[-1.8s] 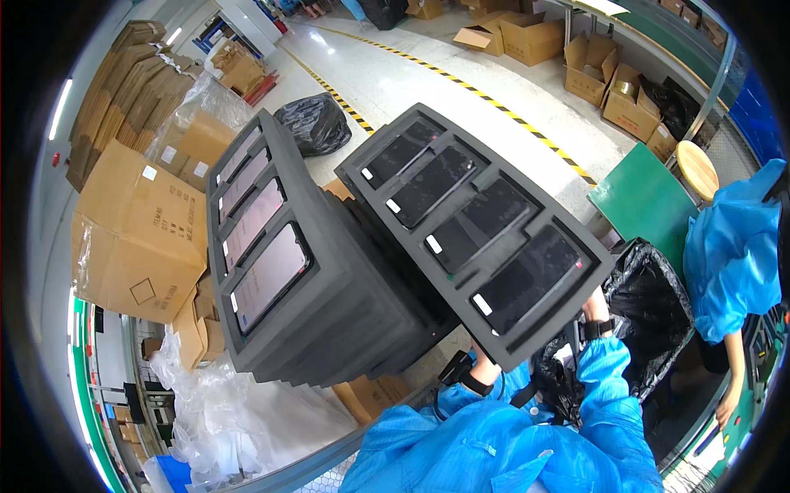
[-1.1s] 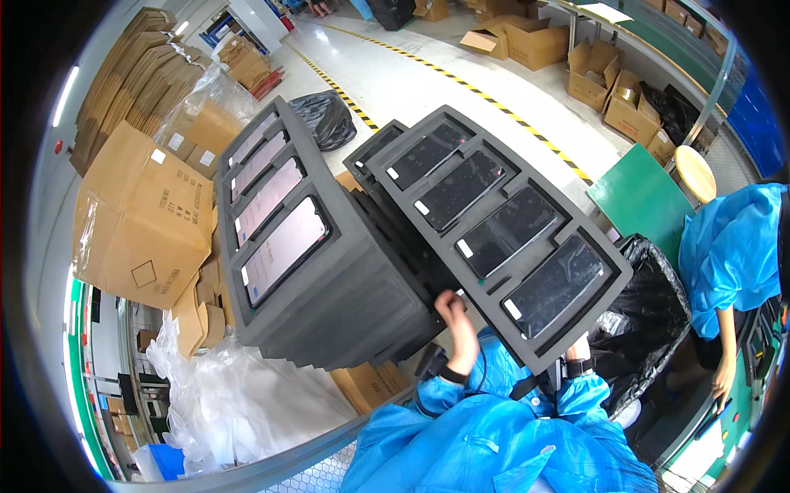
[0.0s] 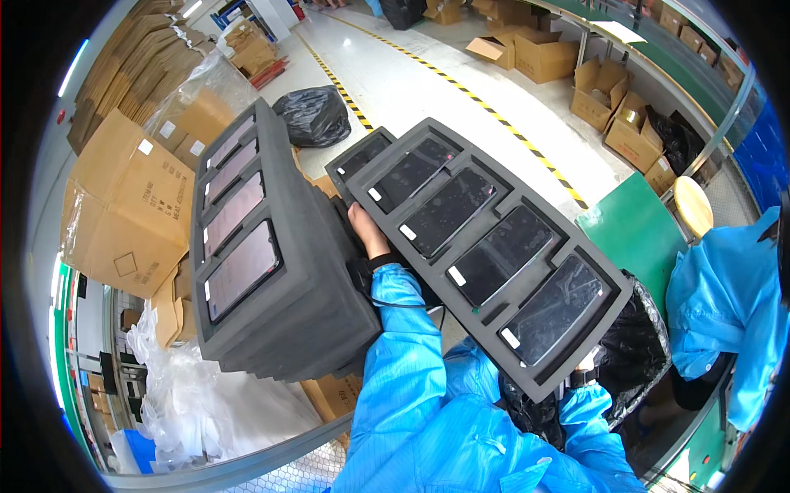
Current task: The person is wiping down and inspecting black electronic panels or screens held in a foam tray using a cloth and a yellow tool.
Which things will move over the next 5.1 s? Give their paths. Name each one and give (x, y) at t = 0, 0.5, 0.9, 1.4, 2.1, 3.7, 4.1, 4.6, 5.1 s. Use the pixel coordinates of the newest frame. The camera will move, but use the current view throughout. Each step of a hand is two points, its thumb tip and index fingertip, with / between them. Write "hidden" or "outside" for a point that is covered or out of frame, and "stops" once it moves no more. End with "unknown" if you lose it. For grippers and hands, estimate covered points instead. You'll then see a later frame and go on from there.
black foam tray: (479, 242) (468, 260) (471, 276) (448, 281) (535, 313) (585, 400) stops
black phone screen panel: (412, 173) (410, 179) (420, 192) (410, 189) (497, 194) (580, 342) (574, 339) (598, 323) (599, 333)
black phone screen panel: (447, 212) (442, 222) (451, 239) (438, 238) (520, 263) (588, 397) (598, 400) (607, 387) (623, 385)
black phone screen panel: (500, 255) (491, 276) (495, 299) (478, 297) (558, 343) (608, 441) stops
black phone screen panel: (554, 309) (542, 335) (540, 361) (521, 361) (583, 421) (619, 479) (617, 476) stops
left hand: (356, 202)/(363, 195) (375, 195)/(391, 188) (367, 191)/(382, 185) (375, 175)/(388, 171) (413, 174)/(424, 174) (567, 359)/(571, 331) (570, 357)/(579, 319) (594, 341)/(598, 304) (611, 434)/(616, 405)
right hand: (560, 344)/(562, 333) (561, 354)/(560, 345) (556, 363)/(556, 355) (554, 375)/(555, 367) (582, 411)/(584, 403) outside (577, 391)/(616, 398) (593, 373)/(623, 388) (620, 451)/(633, 465)

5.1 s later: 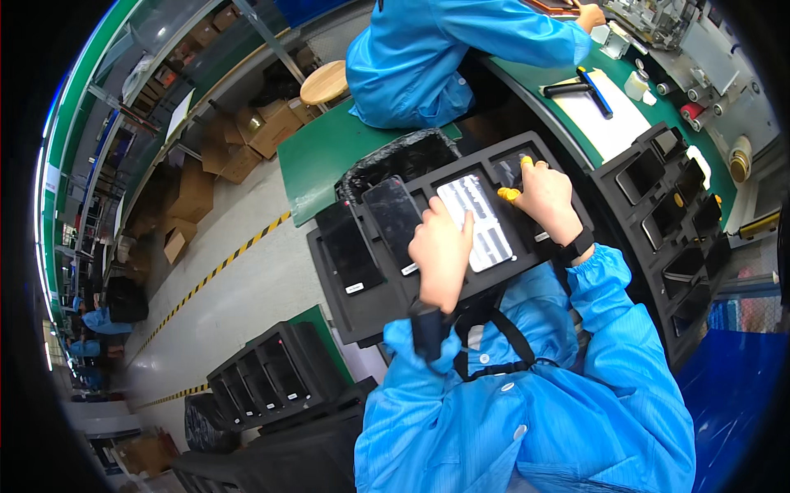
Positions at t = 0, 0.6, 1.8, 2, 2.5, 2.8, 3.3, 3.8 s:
black phone screen panel: (475, 223) (460, 189) stops
black phone screen panel: (525, 195) (520, 172) stops
small white cloth: hidden hidden (539, 186) (530, 208) (540, 208) (558, 150) (537, 134) (601, 211)
clear protective film: hidden hidden hidden hidden hidden (523, 171) (519, 174) (554, 214)
left hand: (471, 215)/(436, 215) (479, 183)/(438, 180) (509, 141)/(507, 132) (518, 142)/(515, 140) (518, 141)/(516, 130) (515, 207)/(515, 191) (519, 248)/(526, 219) (521, 259)/(523, 250)
right hand: (505, 193)/(529, 170) (503, 178)/(525, 139) (548, 193)/(543, 182) (541, 218)/(534, 202) (550, 213)/(541, 204) (541, 137)/(540, 146) (525, 136)/(526, 133) (587, 232)/(580, 220)

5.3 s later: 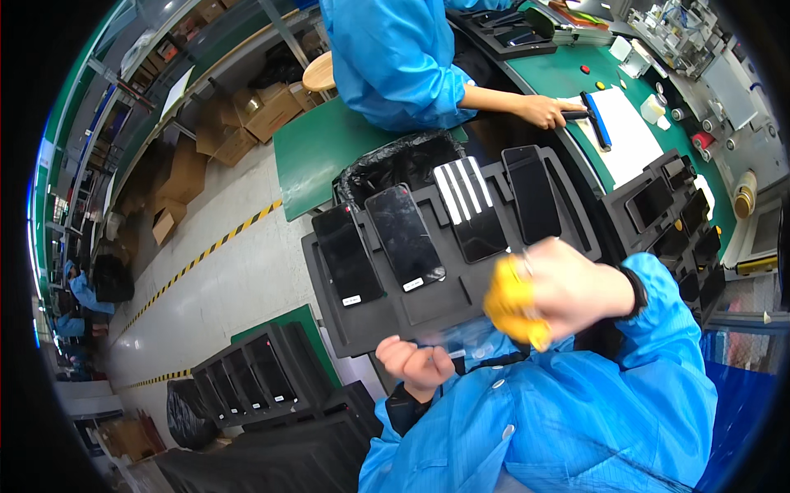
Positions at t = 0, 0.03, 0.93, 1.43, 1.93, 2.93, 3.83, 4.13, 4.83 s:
small white cloth: hidden hidden hidden hidden hidden (384, 229) (471, 166) (593, 186) (667, 102)
clear protective film: (405, 238) (405, 238) (416, 232) (394, 357) hidden hidden hidden hidden hidden
clear protective film: (347, 255) (347, 255) (347, 255) (347, 255) (359, 248) (338, 295) hidden hidden hidden
left hand: (440, 342)/(430, 348) (438, 350)/(427, 359) (441, 290)/(430, 271) (420, 347)/(412, 346) (391, 294)/(379, 276) (384, 348)/(375, 353) (399, 331)/(387, 333) (459, 307)/(455, 303) (498, 269)/(492, 263)
right hand: (501, 322)/(492, 307) (484, 309)/(480, 294) (418, 193)/(414, 183) (440, 374)/(433, 363) (360, 208)/(364, 197) (355, 246)/(353, 231) (476, 159)/(450, 137) (601, 197)/(590, 166) (670, 102)/(673, 100)

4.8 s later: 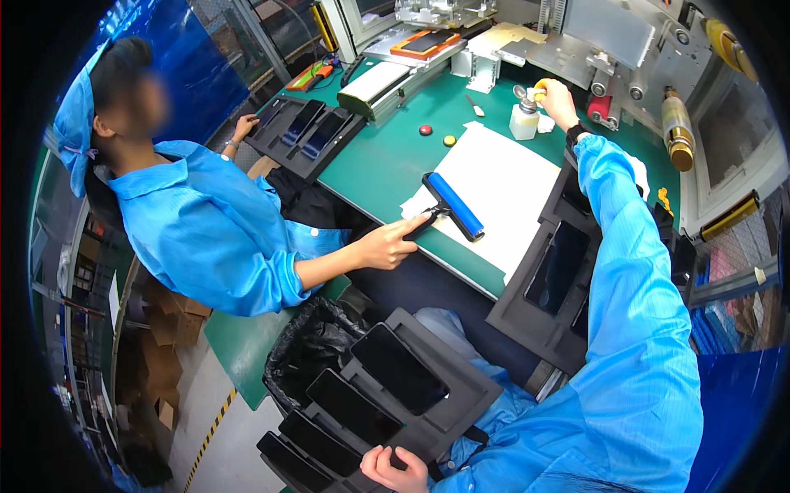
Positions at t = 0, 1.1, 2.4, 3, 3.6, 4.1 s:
small white cloth: (532, 96) (481, 190) (371, 316) (361, 332) (430, 384) (428, 379)
left hand: (397, 448)/(387, 449) (442, 424)/(437, 416) (459, 429)/(457, 423) (455, 433)/(448, 427) (460, 429)/(457, 426) (459, 429)/(455, 425)
right hand: (535, 95)/(538, 89) (487, 190)/(476, 178) (386, 318)/(377, 315) (377, 338)/(369, 334) (449, 387)/(435, 388) (447, 384)/(431, 384)

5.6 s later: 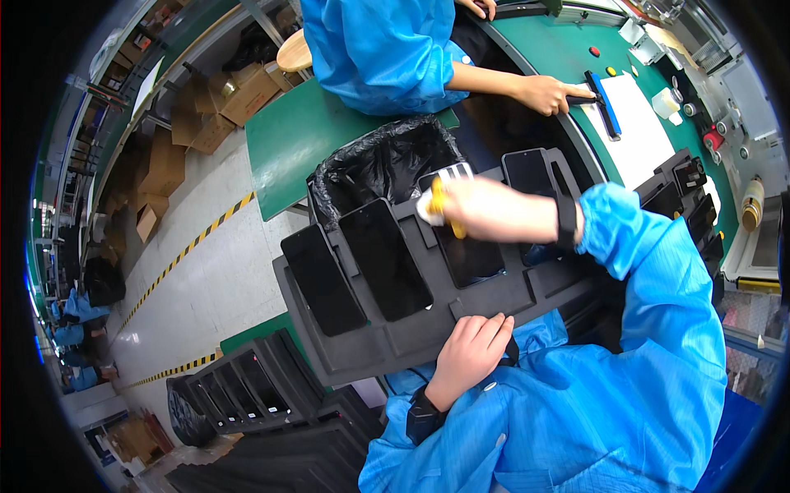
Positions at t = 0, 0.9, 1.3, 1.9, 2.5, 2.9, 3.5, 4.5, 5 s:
small white cloth: (428, 207) (461, 231) (469, 242) (457, 295) (366, 187) (387, 270) (362, 257) (329, 274) (304, 258)
left hand: (503, 335)/(508, 322) (500, 336)/(505, 323) (504, 333)/(506, 323) (499, 343)/(503, 324) (467, 353)/(467, 343) (468, 351)/(466, 343) (468, 349)/(467, 341) (469, 352)/(471, 339) (470, 353)/(474, 338)
right hand: (447, 224)/(449, 215) (477, 238)/(470, 227) (489, 248)/(478, 240) (479, 302)/(464, 296) (386, 200)/(370, 190) (412, 274)/(403, 272) (386, 272)/(372, 262) (356, 272)/(334, 269) (327, 261)/(310, 258)

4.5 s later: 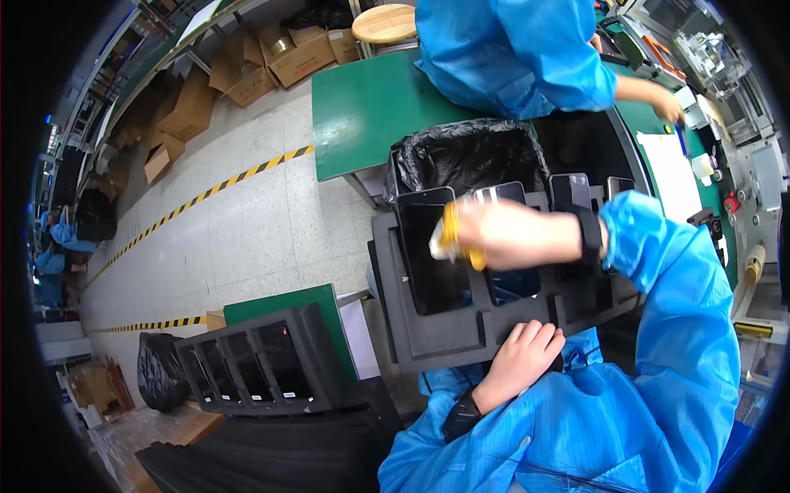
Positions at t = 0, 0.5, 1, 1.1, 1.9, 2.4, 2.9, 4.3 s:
black foam tray: (525, 274) (525, 274) (525, 274) (525, 274) (525, 274) (525, 274) (525, 274) (530, 259)
black phone screen panel: (575, 228) (575, 228) (575, 228) (575, 228) (575, 228) (575, 228) (575, 228) (553, 225)
black phone screen panel: (621, 191) (621, 191) (621, 191) (621, 191) (621, 191) (621, 191) hidden (617, 226)
small white cloth: (439, 243) (414, 219) (412, 196) (435, 178) (434, 299) (410, 292) (434, 202) (631, 249)
left hand: (549, 347)/(557, 333) (550, 348)/(559, 333) (549, 346)/(557, 332) (550, 347)/(558, 332) (550, 345)/(555, 332) (549, 346)/(558, 331) (554, 342)/(559, 332) (380, 332)/(365, 304)
right hand: (470, 247)/(450, 239) (441, 228)/(423, 220) (433, 202)/(416, 187) (448, 186)/(435, 173) (456, 295)/(445, 286) (433, 296)/(425, 288) (461, 209)/(447, 193) (642, 245)/(634, 231)

